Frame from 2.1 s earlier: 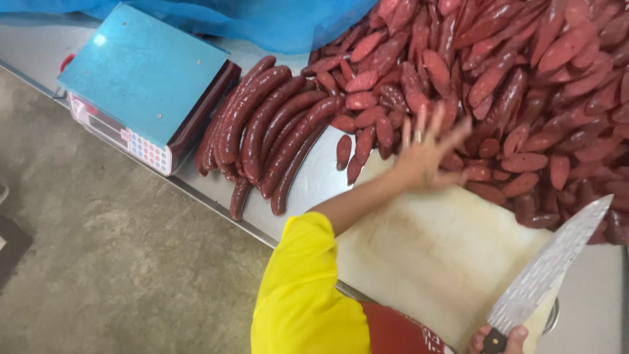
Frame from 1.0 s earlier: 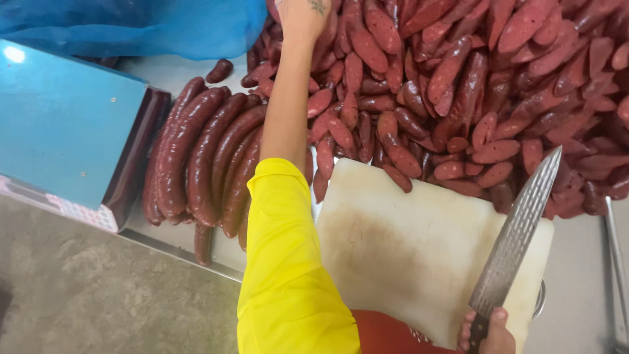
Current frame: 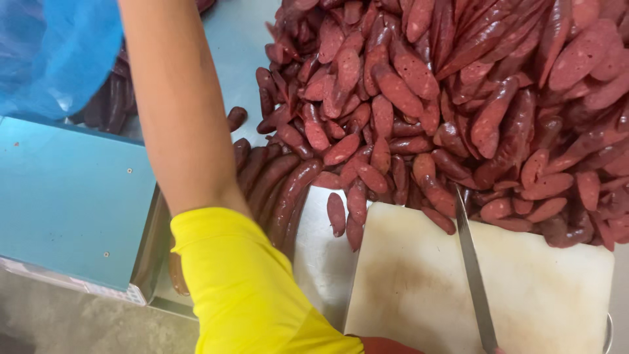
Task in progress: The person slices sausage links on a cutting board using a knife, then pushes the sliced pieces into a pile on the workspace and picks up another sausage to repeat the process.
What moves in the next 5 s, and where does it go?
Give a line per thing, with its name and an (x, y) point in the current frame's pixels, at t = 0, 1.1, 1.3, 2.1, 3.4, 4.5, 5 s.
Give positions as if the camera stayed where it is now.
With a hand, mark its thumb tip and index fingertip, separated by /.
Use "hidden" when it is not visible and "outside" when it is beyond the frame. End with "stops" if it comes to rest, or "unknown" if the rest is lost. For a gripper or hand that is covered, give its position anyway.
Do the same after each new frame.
large kitchen knife: (476, 280) (465, 280) (464, 280) (463, 272) (475, 238) (518, 333) (488, 319)
blue plastic bag: (54, 54) hidden hidden (199, 29) (271, 187) stops
dark red sausage link: (190, 224) (190, 224) (190, 224) (190, 224) (217, 188) (430, 292) (428, 294)
right hand: (497, 322)/(486, 336) (491, 326)/(483, 330) (491, 327)/(484, 331) (490, 318)/(483, 321) (506, 301)/(491, 312) outside outside

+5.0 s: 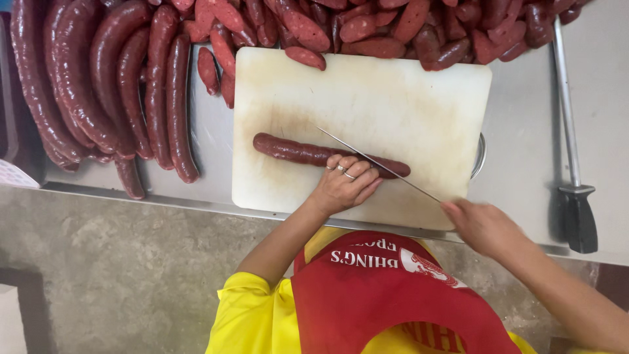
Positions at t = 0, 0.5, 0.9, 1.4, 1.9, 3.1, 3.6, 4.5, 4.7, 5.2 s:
large kitchen knife: (401, 178) (433, 190) (392, 182) (426, 212) (344, 151) (346, 172) (382, 203) (346, 185) (290, 150) (376, 201)
left hand: (378, 180)/(374, 175) (372, 179)/(364, 173) (373, 177)/(366, 171) (357, 174)/(351, 171) (345, 174)/(341, 169) (323, 172)/(316, 164) (310, 171)/(304, 164) (293, 171)/(287, 165) (289, 170)/(286, 164) (278, 166)/(270, 159)
right hand: (445, 206)/(453, 209) (486, 223)/(483, 233) (435, 213)/(448, 223) (482, 262)/(475, 242) (391, 190)/(394, 180) (389, 203)/(405, 205) (441, 254)/(431, 231) (392, 216)/(405, 224) (335, 178)/(351, 188) (432, 246)/(435, 252)

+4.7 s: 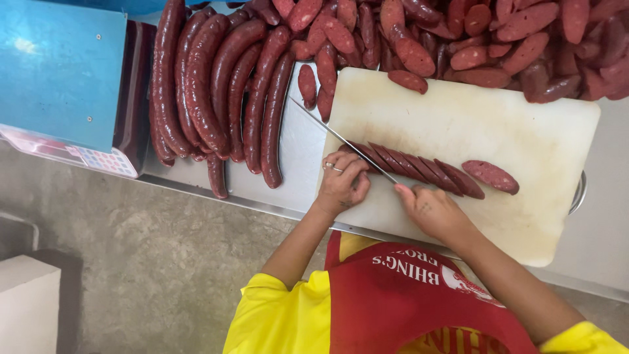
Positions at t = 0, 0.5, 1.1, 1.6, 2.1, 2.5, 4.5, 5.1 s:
large kitchen knife: (362, 155) (435, 219) (348, 152) (515, 219) (457, 224) (446, 102) (458, 162) (461, 140)
dark red sausage link: (411, 166) (411, 165) (405, 166) (401, 162) (417, 139) outside hidden hidden
left hand: (362, 173)/(364, 167) (353, 168)/(350, 160) (352, 169)/(350, 161) (354, 140)/(344, 124) (453, 173)/(403, 140) outside outside (303, 118)/(278, 100)
right hand: (404, 189)/(416, 201) (494, 273)/(493, 282) (393, 188)/(407, 205) (537, 255)/(523, 294) (487, 236)/(477, 274) (474, 120)/(448, 160) (475, 212)/(459, 226) (489, 183)/(474, 209)

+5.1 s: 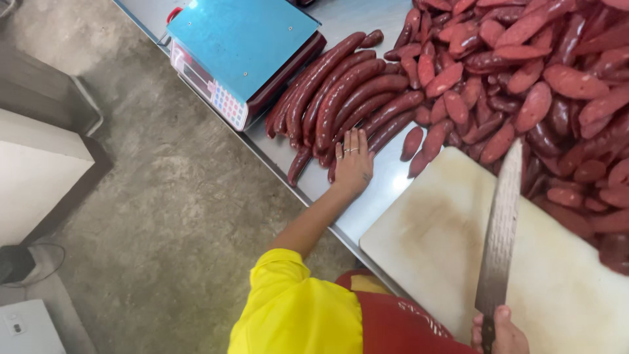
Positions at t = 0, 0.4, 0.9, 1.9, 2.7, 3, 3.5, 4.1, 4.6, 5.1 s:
large kitchen knife: (498, 251) (478, 238) (564, 301) (466, 271) (458, 252) outside (457, 273) (462, 310) (470, 336) (434, 235)
dark red sausage link: (385, 134) (370, 163) (533, 304) (552, 271) (545, 272) (539, 261) (550, 263) (537, 250) (545, 250) (539, 242)
left hand: (373, 156)/(362, 131) (370, 149)/(363, 135) (462, 286)/(462, 250) (479, 303)/(481, 297) (465, 291)/(472, 289) (466, 284)/(471, 279) (452, 269)/(459, 268) (454, 267)/(458, 261) (443, 255)/(446, 248) (439, 250)/(443, 243)
right hand: (506, 304)/(480, 321) (491, 305)/(466, 320) outside (501, 339)/(502, 350) (485, 326)/(488, 325) outside (482, 338)/(484, 347) outside outside (451, 292)/(457, 309)

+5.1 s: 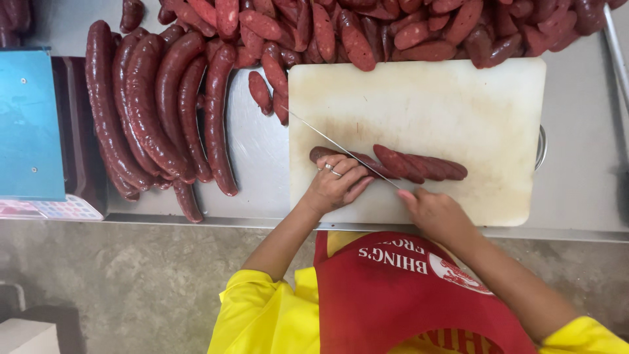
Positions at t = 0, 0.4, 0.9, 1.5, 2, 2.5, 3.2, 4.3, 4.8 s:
large kitchen knife: (362, 162) (431, 212) (335, 149) (405, 208) (395, 194) (445, 200) outside (474, 156) (503, 251)
dark red sausage link: (387, 165) (397, 166) (390, 161) (391, 164) (390, 164) (391, 157) outside hidden hidden
dark red sausage link: (214, 118) (214, 118) (214, 118) (214, 118) (214, 118) (214, 118) (214, 118) (400, 174) (395, 174)
left hand: (369, 178)/(366, 172) (360, 175)/(356, 168) (349, 173)/(349, 165) (338, 173)/(335, 166) (328, 170)/(322, 165) (388, 162)/(354, 144) outside (430, 193)/(420, 167) (454, 203)/(460, 201)
right hand: (406, 199)/(421, 206) (489, 267)/(485, 253) (386, 190)/(403, 195) (458, 253)/(467, 247) (442, 218)/(449, 234) (483, 223)/(474, 248) (419, 11)/(393, 67) (523, 218)/(512, 242) (577, 305)/(585, 305)

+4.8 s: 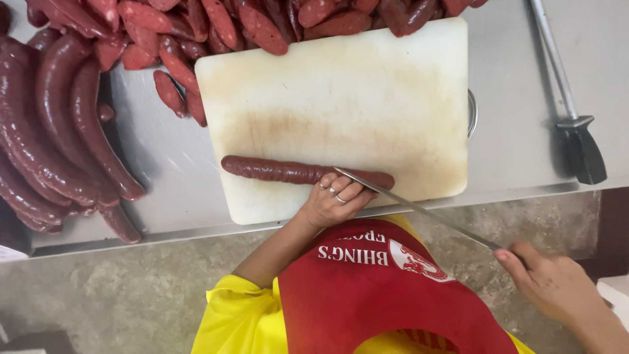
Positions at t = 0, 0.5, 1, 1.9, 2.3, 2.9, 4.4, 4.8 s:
large kitchen knife: (437, 218) (329, 158) (419, 212) (414, 211) (332, 163) (313, 159) (369, 200) (316, 166)
dark red sausage link: (307, 174) (301, 178) (303, 176) (297, 180) stops
left hand: (371, 192)/(374, 190) (360, 195)/(357, 193) (358, 191)/(356, 188) (343, 187)/(337, 185) (327, 185)/(322, 182) (322, 185)/(316, 182) (300, 182)/(293, 177) (288, 182)/(279, 174)
right hand: (502, 261)/(511, 257) (389, 188)/(397, 189) (469, 245)/(477, 250) (461, 246)/(473, 247) (382, 193)/(394, 196) (363, 189)/(380, 198) (410, 228)/(426, 236) (362, 197)/(372, 195)

